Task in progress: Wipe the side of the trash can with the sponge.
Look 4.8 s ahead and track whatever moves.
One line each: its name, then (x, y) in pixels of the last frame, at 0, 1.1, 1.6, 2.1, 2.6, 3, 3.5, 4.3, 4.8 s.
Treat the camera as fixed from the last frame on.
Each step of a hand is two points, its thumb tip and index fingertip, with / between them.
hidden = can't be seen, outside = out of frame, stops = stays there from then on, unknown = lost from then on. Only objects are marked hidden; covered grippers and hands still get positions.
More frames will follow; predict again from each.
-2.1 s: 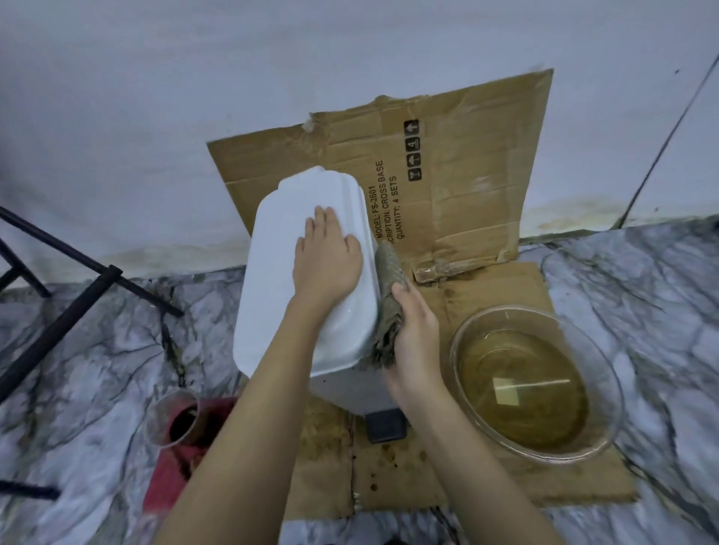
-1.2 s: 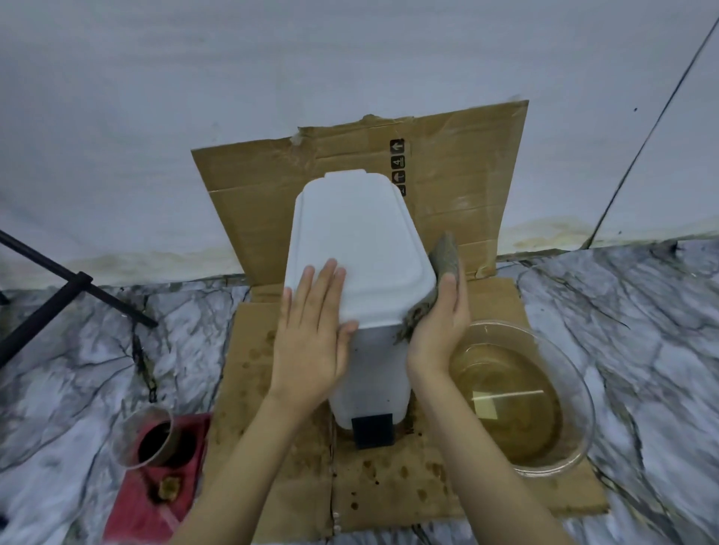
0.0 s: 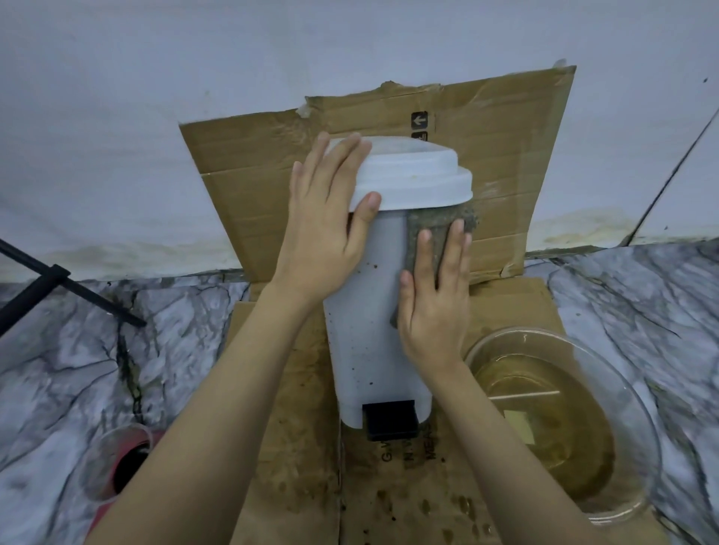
gray pedal trash can with white lid: (380, 275) (388, 268) (390, 268) (388, 273) (388, 273) (381, 278) (390, 278) (405, 291) (399, 297)
gray-green sponge cloth: (436, 238) (372, 313) (359, 279) (391, 345) (438, 341) (428, 220) (437, 213) (464, 342) (469, 379)
left hand: (370, 184)/(360, 140) (337, 182)/(329, 143) (332, 183)/(329, 144) (331, 188)/(326, 151) (335, 189)/(329, 152) (342, 202)/(332, 161) (360, 215)/(343, 173) (385, 336)/(361, 262) (358, 181)/(292, 200)
right hand: (406, 267)/(438, 226) (355, 344)/(356, 309) (330, 307)/(342, 270) (371, 373)/(381, 336) (455, 323)/(470, 299) (434, 232)/(434, 203) (449, 215)/(442, 199) (445, 311)/(530, 334) (440, 327)/(533, 356)

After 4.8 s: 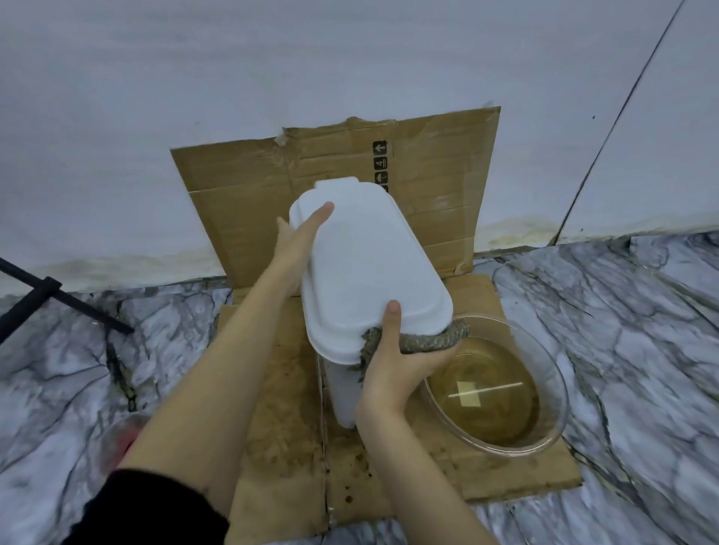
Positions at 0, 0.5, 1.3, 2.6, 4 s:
gray pedal trash can with white lid: (365, 287) (363, 288) (331, 302) (321, 308) (317, 278)
gray-green sponge cloth: (416, 340) (421, 341) (442, 291) (432, 281) (352, 250)
left hand: (331, 202)/(278, 215) (344, 228)/(317, 242) (303, 250)/(209, 272) (254, 272)/(208, 250) (310, 210)/(299, 193)
right hand: (393, 303)/(459, 323) (389, 304)/(458, 313) (412, 270)/(445, 260) (402, 298)/(432, 272) (332, 270)/(345, 239)

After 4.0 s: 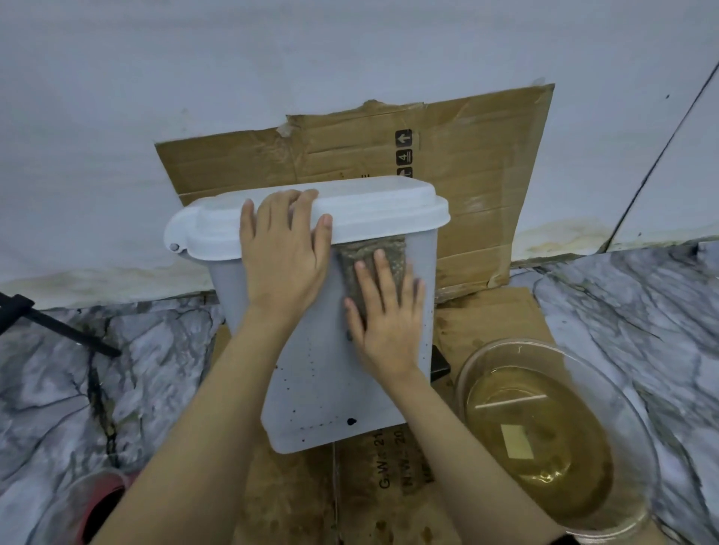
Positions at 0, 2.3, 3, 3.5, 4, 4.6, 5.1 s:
gray-green sponge cloth: (373, 265) (383, 395) (378, 257) (282, 277) (272, 270) (282, 352) (274, 357)
left hand: (318, 213)/(304, 192) (314, 209)/(302, 191) (273, 210)/(259, 182) (249, 216)/(247, 194) (211, 204)/(235, 193) (211, 203)/(228, 200) (215, 214)/(221, 190)
right hand: (347, 292)/(365, 251) (371, 390)/(409, 386) (356, 276)/(381, 244) (260, 302)/(275, 264) (249, 294)/(273, 256) (266, 377)/(280, 340) (256, 384)/(261, 349)

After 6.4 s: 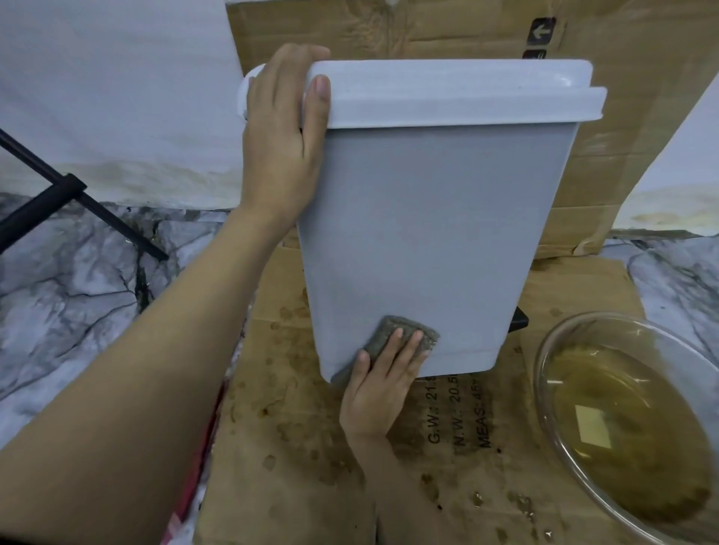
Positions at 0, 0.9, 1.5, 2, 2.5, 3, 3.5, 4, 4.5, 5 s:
gray pedal trash can with white lid: (425, 214) (426, 211) (425, 218) (436, 230) (467, 247) (456, 254) (467, 251) (510, 257) stops
gray-green sponge cloth: (393, 342) (362, 293) (500, 234) (537, 122) (573, 269) (582, 240) (634, 250) (679, 218) (654, 306) (633, 284)
left hand: (309, 73)/(320, 59) (306, 75)/(316, 56) (312, 92)/(320, 75) (331, 150)/(337, 124) (370, 100)/(351, 66) (362, 114)/(324, 116) (410, 142)/(373, 150) (449, 183)/(413, 181) (447, 194)/(397, 197) (448, 197)/(407, 196)
right hand: (374, 350)/(414, 328) (330, 308)/(365, 275) (517, 222)/(573, 219) (510, 130)/(560, 102) (540, 220)/(640, 270) (498, 184)/(628, 233) (565, 219)/(635, 215) (621, 210)/(624, 169) (622, 361)/(636, 273) (651, 316)/(597, 241)

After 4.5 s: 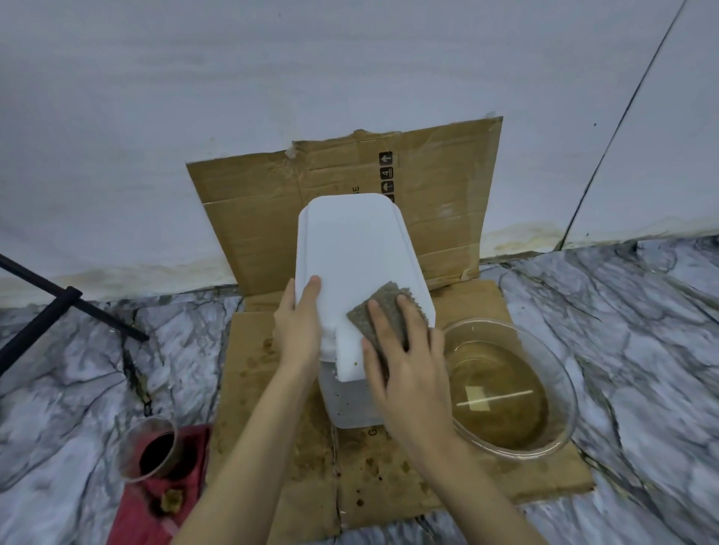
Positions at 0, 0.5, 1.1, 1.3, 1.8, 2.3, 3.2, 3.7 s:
gray pedal trash can with white lid: (359, 301) (357, 303) (355, 301) (355, 303) (353, 302) (360, 298) (355, 281) (353, 274)
gray-green sponge cloth: (384, 314) (373, 307) (401, 306) (391, 332) (384, 315) (352, 324) (394, 243) (382, 303)
left hand: (317, 277)/(301, 277) (316, 279)/(305, 276) (311, 278)/(296, 279) (311, 280)/(296, 279) (311, 281)/(299, 276) (303, 285)/(313, 280) (350, 237)/(350, 208) (348, 202)/(346, 180)
right hand: (372, 336)/(381, 302) (372, 318)/(365, 292) (378, 327)/(391, 296) (383, 369)/(382, 319) (351, 340)/(370, 303) (328, 355)/(327, 318) (395, 239)/(410, 205) (366, 320)/(375, 291)

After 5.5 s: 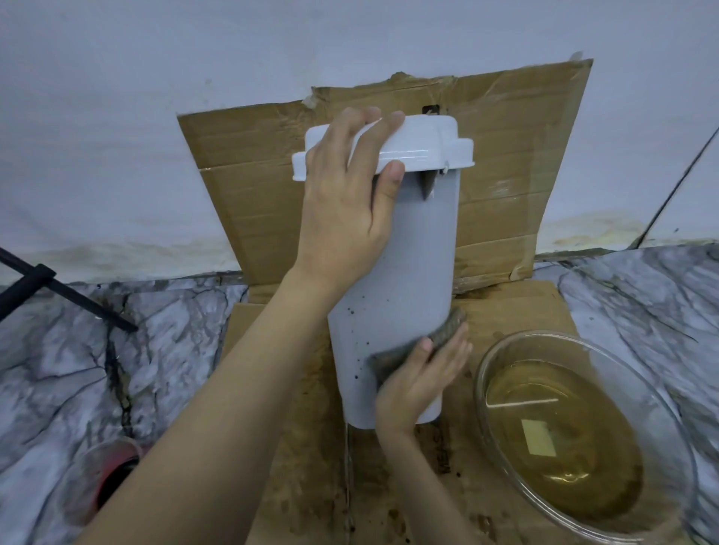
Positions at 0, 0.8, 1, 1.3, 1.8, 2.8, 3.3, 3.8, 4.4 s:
gray pedal trash can with white lid: (391, 264) (394, 261) (394, 259) (395, 264) (397, 256) hidden hidden (400, 274) (399, 286)
gray-green sponge cloth: (413, 347) (417, 279) (412, 261) (401, 228) (379, 225) hidden hidden (433, 335) (441, 343)
left hand: (395, 150)/(390, 118) (322, 145)/(319, 112) (324, 147)/(317, 117) (325, 150)/(318, 121) (335, 151)/(326, 122) unknown
right hand: (432, 336)/(466, 323) (384, 305)/(404, 269) (376, 288)/(397, 248) (369, 259)/(394, 215) (349, 256)/(364, 216) unknown

